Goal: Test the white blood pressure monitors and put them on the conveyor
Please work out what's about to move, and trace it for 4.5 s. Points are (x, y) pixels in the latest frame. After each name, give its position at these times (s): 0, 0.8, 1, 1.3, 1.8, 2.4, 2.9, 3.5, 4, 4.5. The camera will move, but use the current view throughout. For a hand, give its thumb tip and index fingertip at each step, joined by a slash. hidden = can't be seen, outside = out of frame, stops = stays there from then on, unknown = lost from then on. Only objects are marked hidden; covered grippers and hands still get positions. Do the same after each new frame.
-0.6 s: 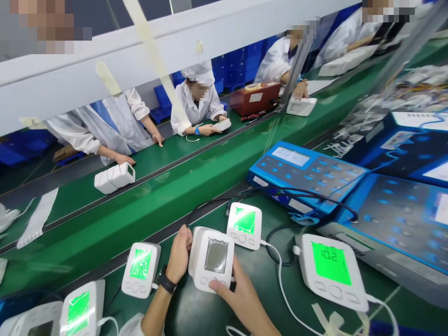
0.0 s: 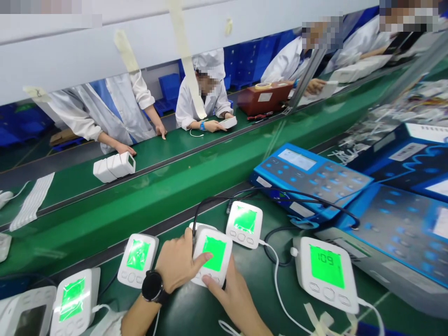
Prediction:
white blood pressure monitor: (211, 257) (221, 253) (228, 249) (221, 244) (209, 240) (208, 241) (210, 246) stops
white blood pressure monitor: hidden (198, 237) (201, 239) (171, 199) (166, 183) (151, 194) stops
white blood pressure monitor: hidden (31, 233) (31, 233) (31, 233) (31, 233) (36, 228) (36, 231) outside outside (110, 313)
white power cable: (158, 291) (158, 291) (158, 291) (158, 291) (158, 291) (158, 291) (158, 291) (158, 291) (158, 291) outside
left hand: (208, 247)/(193, 238) (198, 244)/(198, 239) (215, 259)/(204, 232) (175, 211)/(169, 189) (161, 195)/(160, 184) (56, 221)/(49, 217) (61, 222)/(52, 219) outside outside/(115, 325) (103, 305)/(109, 293)
right hand: (208, 273)/(214, 246) (216, 269)/(220, 244) (224, 264)/(230, 242) (219, 258)/(233, 232) (212, 252)/(224, 224) (214, 250)/(224, 228) (201, 285)/(193, 270) (161, 319)/(148, 312) (135, 335)/(139, 298) (141, 278)/(145, 293)

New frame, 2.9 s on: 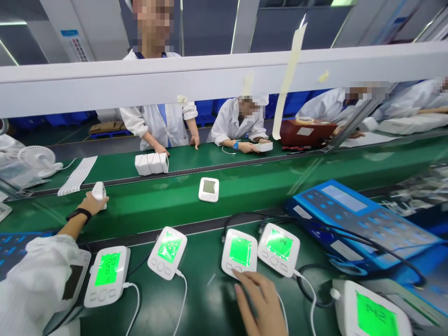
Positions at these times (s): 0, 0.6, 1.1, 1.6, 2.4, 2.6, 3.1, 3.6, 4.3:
white blood pressure monitor: (99, 194) (175, 333) outside (144, 287) (142, 298) (141, 302) (174, 297) (194, 286) (178, 281)
white power cable: (185, 293) (185, 293) (185, 293) (174, 323) outside outside outside stops
left hand: (112, 194)/(103, 189) outside/(156, 335) (137, 326)/(142, 301) (136, 278)/(135, 271) (134, 282)/(139, 279) (137, 284)/(142, 280) (151, 268)/(161, 257) (164, 256)/(162, 270) (142, 255)/(147, 273)
right hand: (238, 289)/(230, 272) (199, 307)/(178, 299) (173, 314)/(173, 282) (171, 266)/(172, 281) (165, 303)/(165, 321) (163, 307)/(164, 329) (168, 319)/(174, 293) (187, 300)/(192, 285) (172, 296)/(183, 276)

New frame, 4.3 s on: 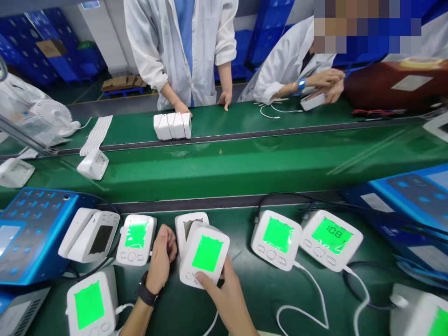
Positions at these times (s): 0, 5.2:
white blood pressure monitor: (204, 256) (203, 240)
right hand: (198, 268)/(206, 247) (214, 260)/(216, 240)

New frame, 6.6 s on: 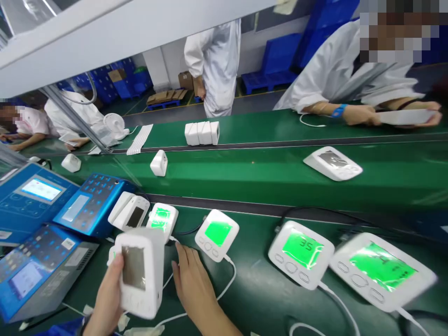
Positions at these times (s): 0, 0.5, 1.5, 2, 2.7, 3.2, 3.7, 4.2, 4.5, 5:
white blood pressure monitor: (140, 271) (129, 274) (158, 257) (167, 251) (182, 241) (173, 248) (172, 247) (162, 251) (156, 248) (154, 241)
white blood pressure monitor: (161, 221) (161, 221) (161, 221) (161, 221) (161, 221) hidden hidden hidden (171, 183) (244, 144)
white power cable: (171, 275) (171, 282) (165, 298) (154, 292) stops
left hand: (130, 236)/(142, 229) (113, 263)/(126, 259) (143, 238)/(152, 237) (153, 237)/(159, 229) (158, 217)/(154, 230) (150, 223)/(150, 238) (153, 231)/(154, 241) (161, 233)/(167, 226) (169, 182)/(170, 171) (233, 149)/(248, 143)
right hand: (180, 260)/(175, 244) (167, 240)/(169, 254) (172, 266)/(178, 276) (175, 255)/(181, 244) (173, 252)/(192, 229) (169, 261)/(188, 234) (167, 265)/(184, 232) (163, 271)/(177, 227) (156, 276)/(173, 224) (158, 260)/(172, 223)

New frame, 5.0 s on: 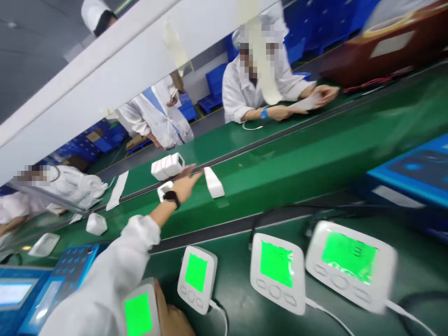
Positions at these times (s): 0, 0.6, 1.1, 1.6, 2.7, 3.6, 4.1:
white blood pressure monitor: (141, 313) (148, 317) (150, 317) (154, 318) (159, 316) outside outside
white blood pressure monitor: (214, 182) (187, 209) (115, 291) (124, 284) stops
white blood pressure monitor: (96, 224) (96, 224) (96, 224) (96, 224) (136, 217) outside outside
left hand: (194, 183)/(205, 173) (166, 211)/(182, 203) (108, 287)/(107, 271) (128, 276)/(123, 262) (121, 219)/(129, 209) outside outside
right hand: outside/(157, 282) outside/(159, 288) outside/(162, 286) (153, 335)/(165, 286) (157, 332)/(169, 282) outside outside

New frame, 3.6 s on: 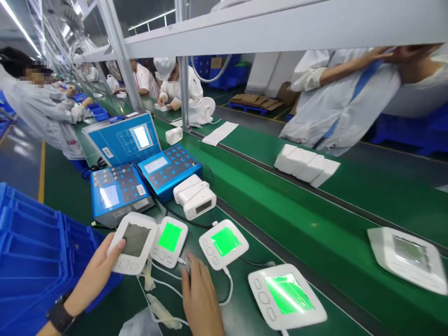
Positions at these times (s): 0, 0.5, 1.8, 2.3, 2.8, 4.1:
white blood pressure monitor: (132, 244) (138, 231) hidden hidden (146, 222) (157, 226)
white power cable: (171, 274) (166, 267) hidden hidden hidden hidden
left hand: (127, 240)/(129, 235) (138, 241)/(143, 240) unknown
right hand: (187, 269)/(184, 257) (171, 255)/(176, 274) unknown

